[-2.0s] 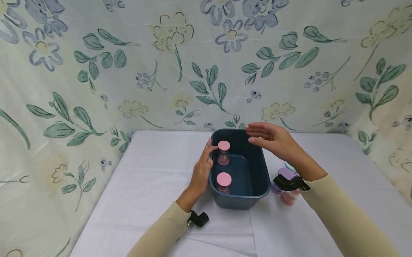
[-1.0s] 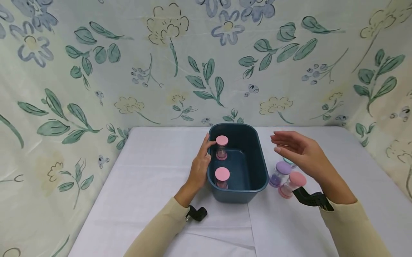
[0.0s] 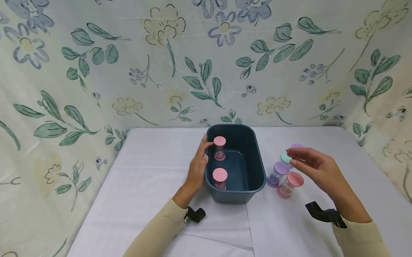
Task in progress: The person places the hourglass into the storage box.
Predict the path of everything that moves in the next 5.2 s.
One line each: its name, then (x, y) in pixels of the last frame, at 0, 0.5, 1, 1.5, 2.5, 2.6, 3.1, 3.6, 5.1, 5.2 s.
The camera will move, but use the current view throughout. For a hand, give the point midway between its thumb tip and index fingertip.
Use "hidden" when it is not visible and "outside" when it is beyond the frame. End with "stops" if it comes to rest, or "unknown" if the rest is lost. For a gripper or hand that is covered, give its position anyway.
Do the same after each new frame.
right hand: (295, 158) (299, 163) (301, 169) (299, 175) (296, 179) (296, 179) (296, 179) (296, 179) (301, 179) (301, 179)

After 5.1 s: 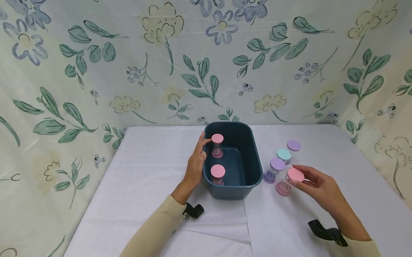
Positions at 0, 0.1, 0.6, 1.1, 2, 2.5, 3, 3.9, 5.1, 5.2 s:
pink hourglass: (289, 181) (289, 182) (289, 183) (289, 180) (288, 173) (287, 173) (282, 161) (270, 148) (235, 146) (233, 146)
right hand: (296, 175) (297, 175) (297, 175) (297, 173) (296, 166) (294, 164) (290, 153) (277, 138) (241, 136) (239, 136)

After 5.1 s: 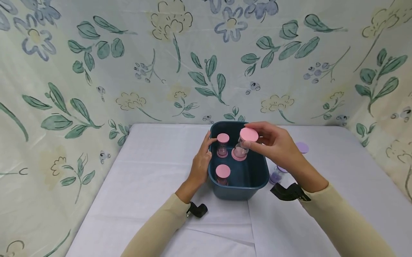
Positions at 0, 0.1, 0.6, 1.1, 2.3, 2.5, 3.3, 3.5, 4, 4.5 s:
pink hourglass: (243, 145) (242, 145) (235, 148) (232, 148) (230, 153) (229, 154) (225, 155) stops
right hand: (250, 135) (247, 135) (240, 140) (236, 141) (233, 146) (232, 147) (228, 151) (227, 151) stops

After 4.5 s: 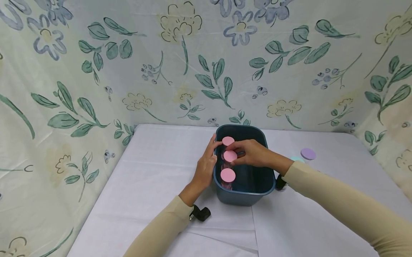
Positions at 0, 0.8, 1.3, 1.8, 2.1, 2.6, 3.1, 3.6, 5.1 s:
right hand: (232, 158) (230, 158) (230, 157) (231, 156) (234, 156) (241, 152) (251, 151) (261, 149) (298, 141)

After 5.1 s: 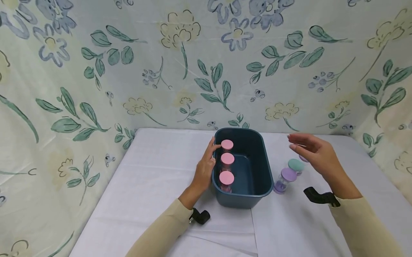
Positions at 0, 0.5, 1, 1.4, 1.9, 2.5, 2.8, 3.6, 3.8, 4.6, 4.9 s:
purple hourglass: (303, 159) (303, 159) (303, 159) (303, 159) (303, 159) (303, 160) (303, 160) (305, 160) (305, 159) (310, 152) (312, 147)
right hand: (295, 142) (305, 145) (310, 146) (311, 149) (309, 152) (309, 154) (309, 154) (311, 154) (312, 153) (320, 144) (322, 140)

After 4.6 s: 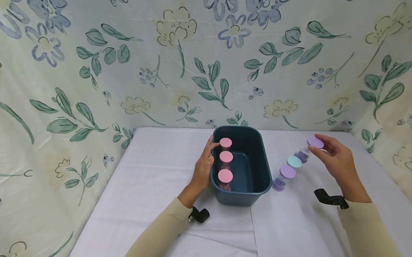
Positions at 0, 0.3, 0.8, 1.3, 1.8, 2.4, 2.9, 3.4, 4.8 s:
purple hourglass: (308, 150) (310, 145) (307, 140) (302, 141) (295, 143) (283, 146) (272, 151) (263, 158) (247, 173)
right hand: (318, 141) (321, 137) (317, 132) (312, 133) (305, 135) (292, 139) (280, 144) (268, 150) (250, 169)

